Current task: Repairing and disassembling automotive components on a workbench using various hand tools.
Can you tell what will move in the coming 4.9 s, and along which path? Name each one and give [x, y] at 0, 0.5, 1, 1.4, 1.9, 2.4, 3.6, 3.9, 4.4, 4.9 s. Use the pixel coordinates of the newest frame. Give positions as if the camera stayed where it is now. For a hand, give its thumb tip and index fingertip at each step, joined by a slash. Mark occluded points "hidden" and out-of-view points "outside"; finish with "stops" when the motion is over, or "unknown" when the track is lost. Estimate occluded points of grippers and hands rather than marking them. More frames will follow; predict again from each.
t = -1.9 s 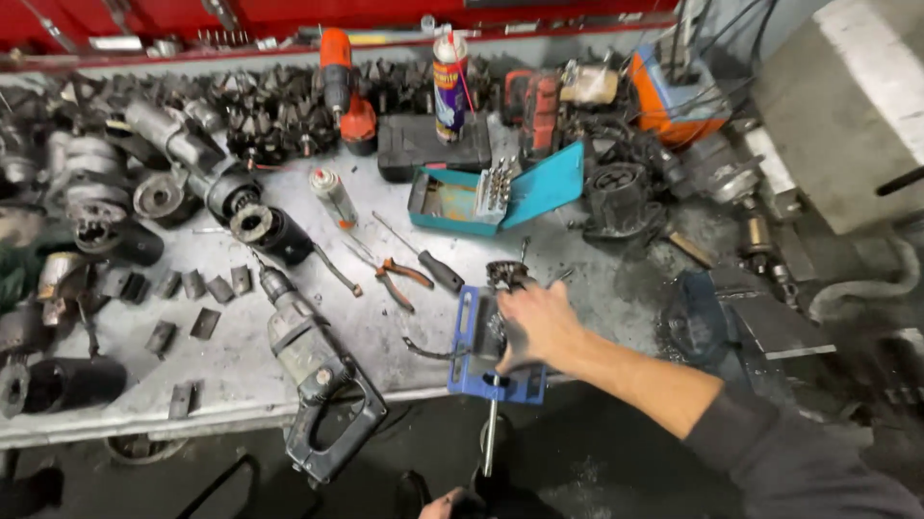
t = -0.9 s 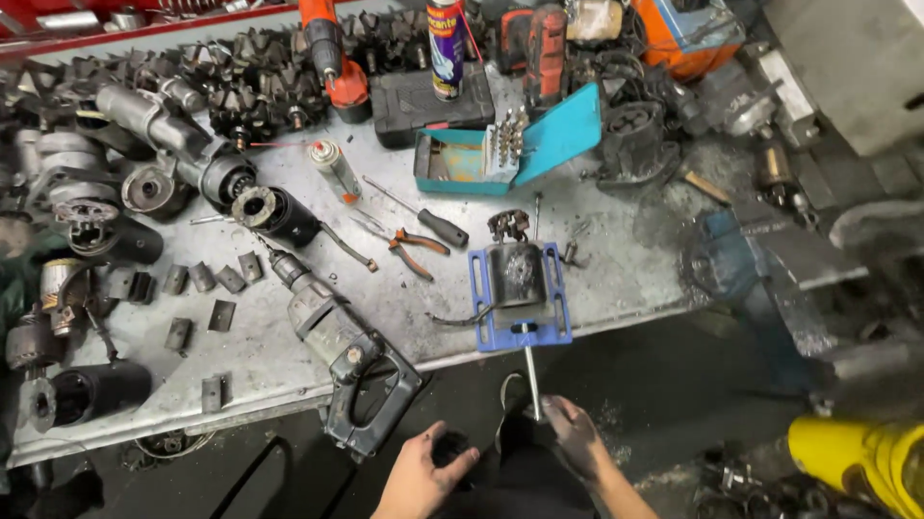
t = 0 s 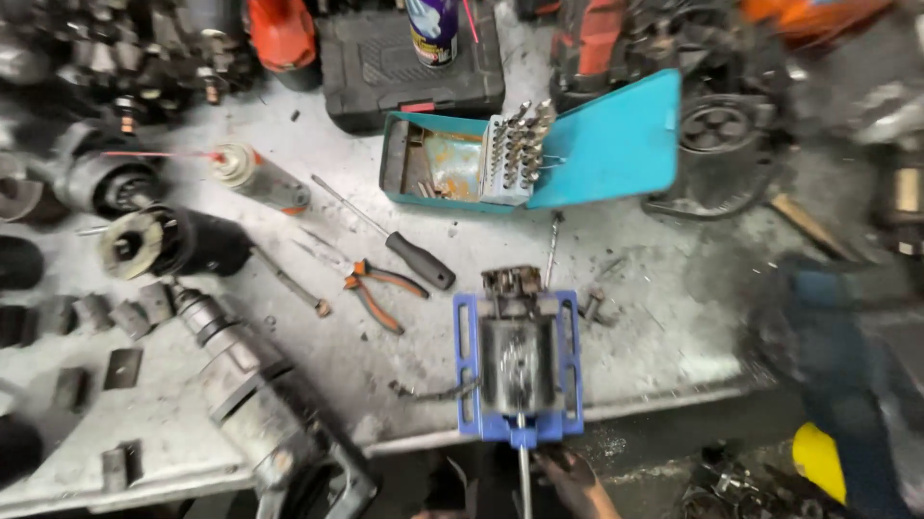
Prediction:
black-handled screwdriver: [391, 239] [391, 239] [391, 239] [391, 239] [391, 239] [391, 239] [391, 239] [391, 239] [391, 239] [413, 217]
left hand: [465, 499]/[460, 479] [532, 398]/[499, 331] [485, 418]/[415, 347] [519, 513]/[480, 411] [503, 495]/[464, 420] [511, 425]/[514, 407] [468, 415]/[506, 400] [505, 445]/[529, 418] [418, 373]/[409, 351] [444, 258]/[450, 248]
right hand: [543, 446]/[535, 446] [574, 418]/[572, 405] [570, 419]/[564, 416] [539, 466]/[523, 456] [528, 480]/[523, 464] [519, 494]/[520, 474] [576, 512]/[577, 495] [578, 492]/[588, 468] [549, 469]/[547, 449] [579, 464]/[580, 453]

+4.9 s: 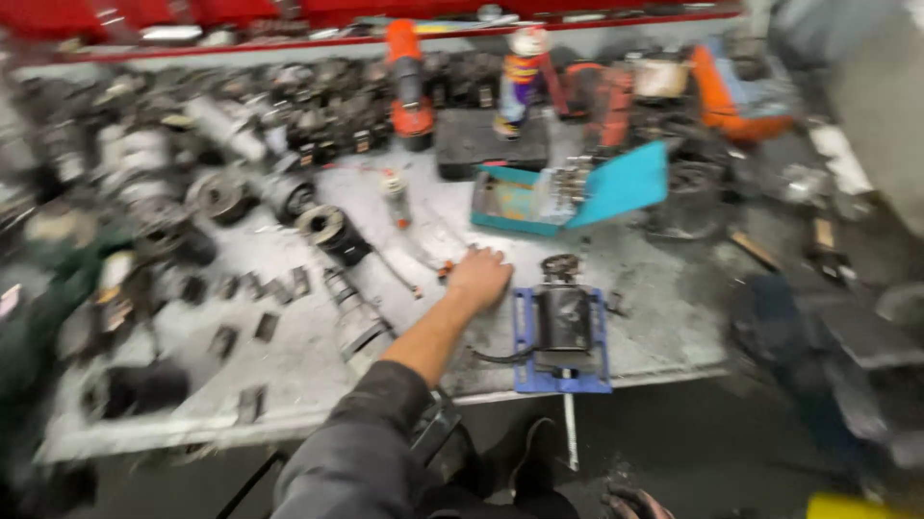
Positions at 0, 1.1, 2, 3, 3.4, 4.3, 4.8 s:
black-handled screwdriver: [474, 252] [429, 399] [591, 294] [648, 305] [656, 308] [641, 287] [640, 292]
wooden-handled hammer: [756, 252] [769, 254] [837, 405] [771, 403] [853, 383] [910, 350] [735, 370]
left hand: [500, 280]/[502, 274] [357, 403]/[372, 384] [613, 296]/[605, 303] [672, 321]/[653, 289] [682, 334]/[665, 321] [673, 307]/[651, 302] [676, 321]/[661, 289]
right hand: [618, 495]/[617, 488] [759, 244]/[761, 240] outside/[912, 441] [776, 465]/[770, 471] [796, 445]/[804, 426] [807, 412]/[849, 438] [771, 463]/[777, 432]

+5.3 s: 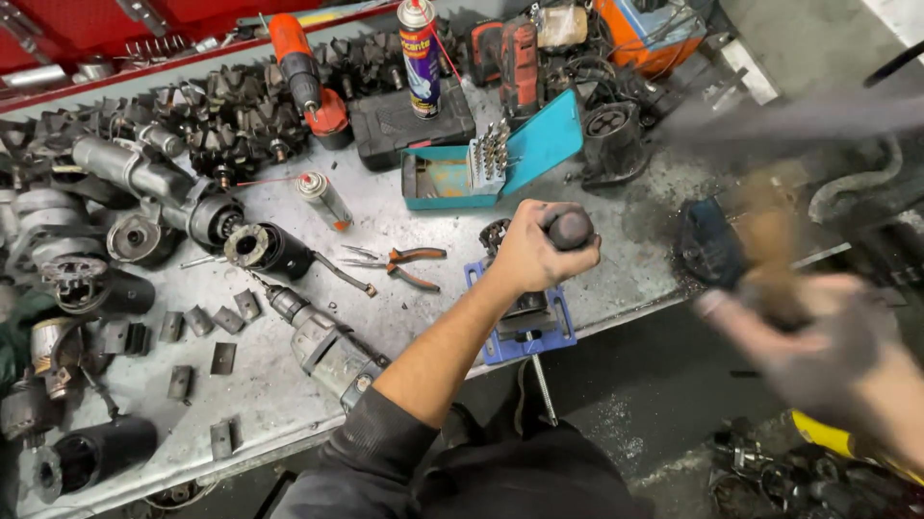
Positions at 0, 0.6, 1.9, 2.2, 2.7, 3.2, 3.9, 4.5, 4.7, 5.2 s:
black-handled screwdriver: [567, 229] [571, 232] [581, 238] [582, 241] [587, 238] [586, 242] [582, 248] [497, 222] [510, 226] [530, 220]
wooden-handled hammer: [770, 245] [826, 235] [750, 280] [757, 287] [734, 280] [687, 313] [728, 288] [793, 299] [770, 303] [763, 289]
left hand: [598, 248]/[581, 237] [599, 250]/[581, 237] [606, 261]/[584, 254] [607, 264]/[584, 255] [607, 269]/[589, 257] [611, 274]/[593, 260] [600, 275]/[595, 244] [534, 229]/[518, 226] [547, 238]/[530, 234] [564, 234]/[548, 232]
right hand: [724, 294]/[762, 311] [725, 299]/[746, 306] [734, 330]/[764, 334] [722, 337]/[743, 354] [718, 378]/[743, 384] [690, 364]/[737, 395] [729, 372]/[755, 371] [760, 363]/[780, 380] [740, 367]/[757, 379] [741, 358]/[767, 373]

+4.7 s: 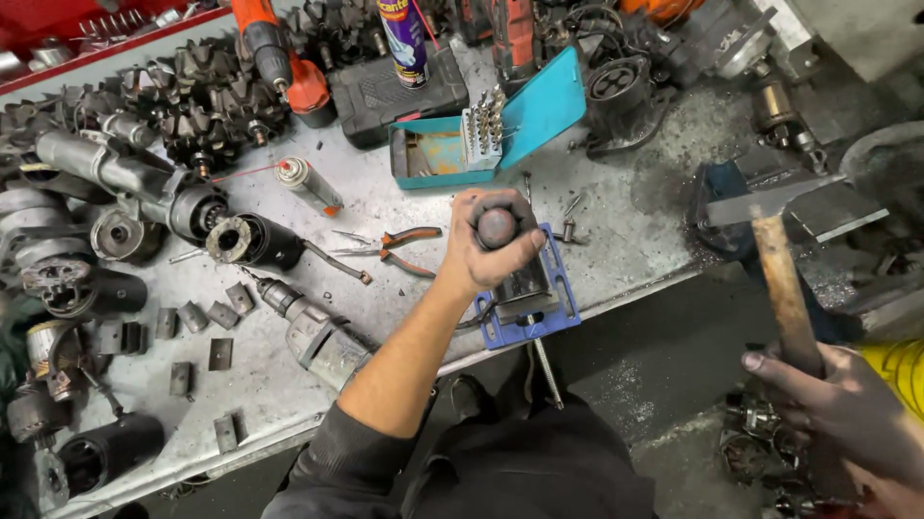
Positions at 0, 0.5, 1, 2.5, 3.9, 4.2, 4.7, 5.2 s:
black-handled screwdriver: [497, 228] [520, 219] [508, 204] [541, 224] [555, 253] [558, 250] [566, 261] [571, 260]
wooden-handled hammer: [785, 296] [778, 280] [736, 268] [705, 285] [709, 298] [703, 307] [731, 293] [872, 293]
left hand: [537, 241]/[519, 235] [556, 235]/[539, 232] [547, 214]/[533, 212] [580, 236]/[561, 229] [602, 264]/[587, 250] [604, 264]/[587, 250] [608, 265]/[593, 251] [606, 268]/[595, 250]
right hand: [749, 363]/[767, 376] [750, 354]/[779, 371] [716, 336]/[764, 361] [705, 359]/[736, 364] [790, 342]/[813, 336] [738, 383]/[774, 373] [756, 354]/[796, 371] [725, 406]/[766, 404]

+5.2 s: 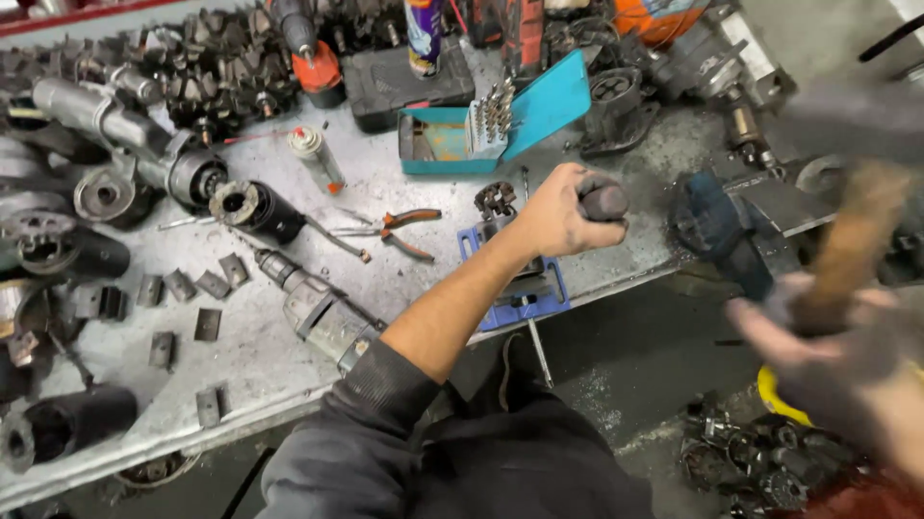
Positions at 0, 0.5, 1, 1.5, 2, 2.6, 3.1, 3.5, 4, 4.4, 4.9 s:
black-handled screwdriver: [602, 203] [592, 205] [509, 148] [479, 186] [423, 280] [383, 276] stops
wooden-handled hammer: [849, 248] [748, 256] [767, 290] [683, 294] [656, 256] [656, 271] stops
left hand: [617, 231]/[605, 216] [609, 234]/[591, 219] [544, 110]/[532, 135] [522, 172]/[521, 141] [479, 300]/[478, 269] [460, 286]/[456, 256] [516, 241]/[501, 201] [526, 222]/[503, 223] [509, 219]/[528, 220] [527, 220]/[510, 220] [493, 284]/[483, 284]
right hand: [714, 365]/[750, 363] [732, 355]/[765, 352] [748, 356]/[762, 364] [691, 315]/[703, 324] [652, 268]/[680, 271] [512, 303]/[503, 286] [495, 306]/[519, 283] [488, 298]/[497, 286] [515, 285]/[509, 278] [508, 284]/[512, 289] [541, 320]/[537, 325]

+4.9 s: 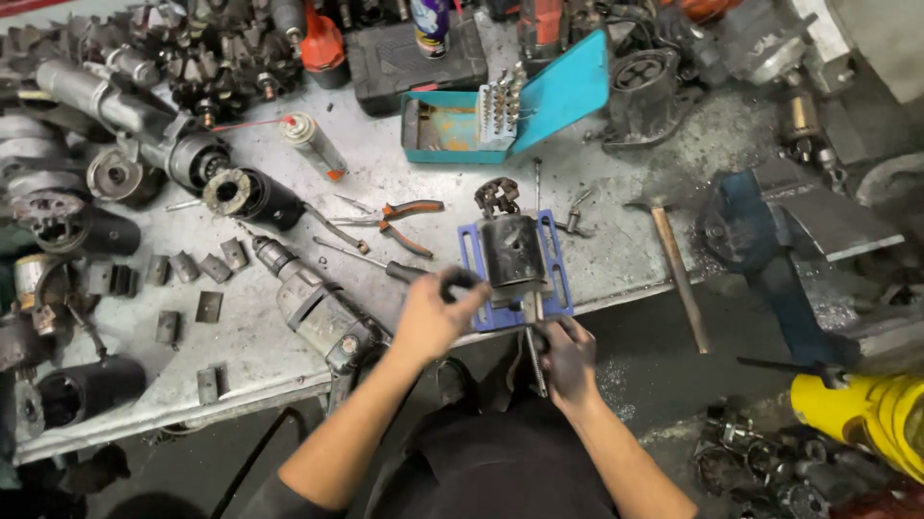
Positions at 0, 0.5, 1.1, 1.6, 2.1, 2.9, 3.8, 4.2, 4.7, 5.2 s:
orange-handled needle-nose pliers: [385, 218] [385, 218] [385, 218] [385, 218] [385, 218] [385, 218] [379, 223] [397, 241] [427, 319] [448, 317]
small curved metal pole shoe with a hole: [533, 307] [538, 364] [536, 416] [543, 420] [546, 420] [528, 394] [325, 411] [292, 422] [304, 403] [302, 421]
left hand: [486, 287]/[478, 285] [523, 382]/[523, 354] [514, 426]/[516, 411] [527, 454]/[518, 415] [533, 451]/[525, 418] [527, 433]/[511, 371] [289, 404]/[325, 395] [261, 410]/[297, 411] [272, 393]/[315, 369] [311, 429]/[326, 371]
right hand: [542, 322]/[537, 327] [552, 382]/[548, 386] [536, 375]/[517, 380] [541, 377]/[534, 392] [546, 378]/[539, 391] [557, 362]/[546, 363] [373, 263]/[367, 218] [371, 279]/[370, 265] [420, 359]/[370, 319] [441, 348]/[412, 308]

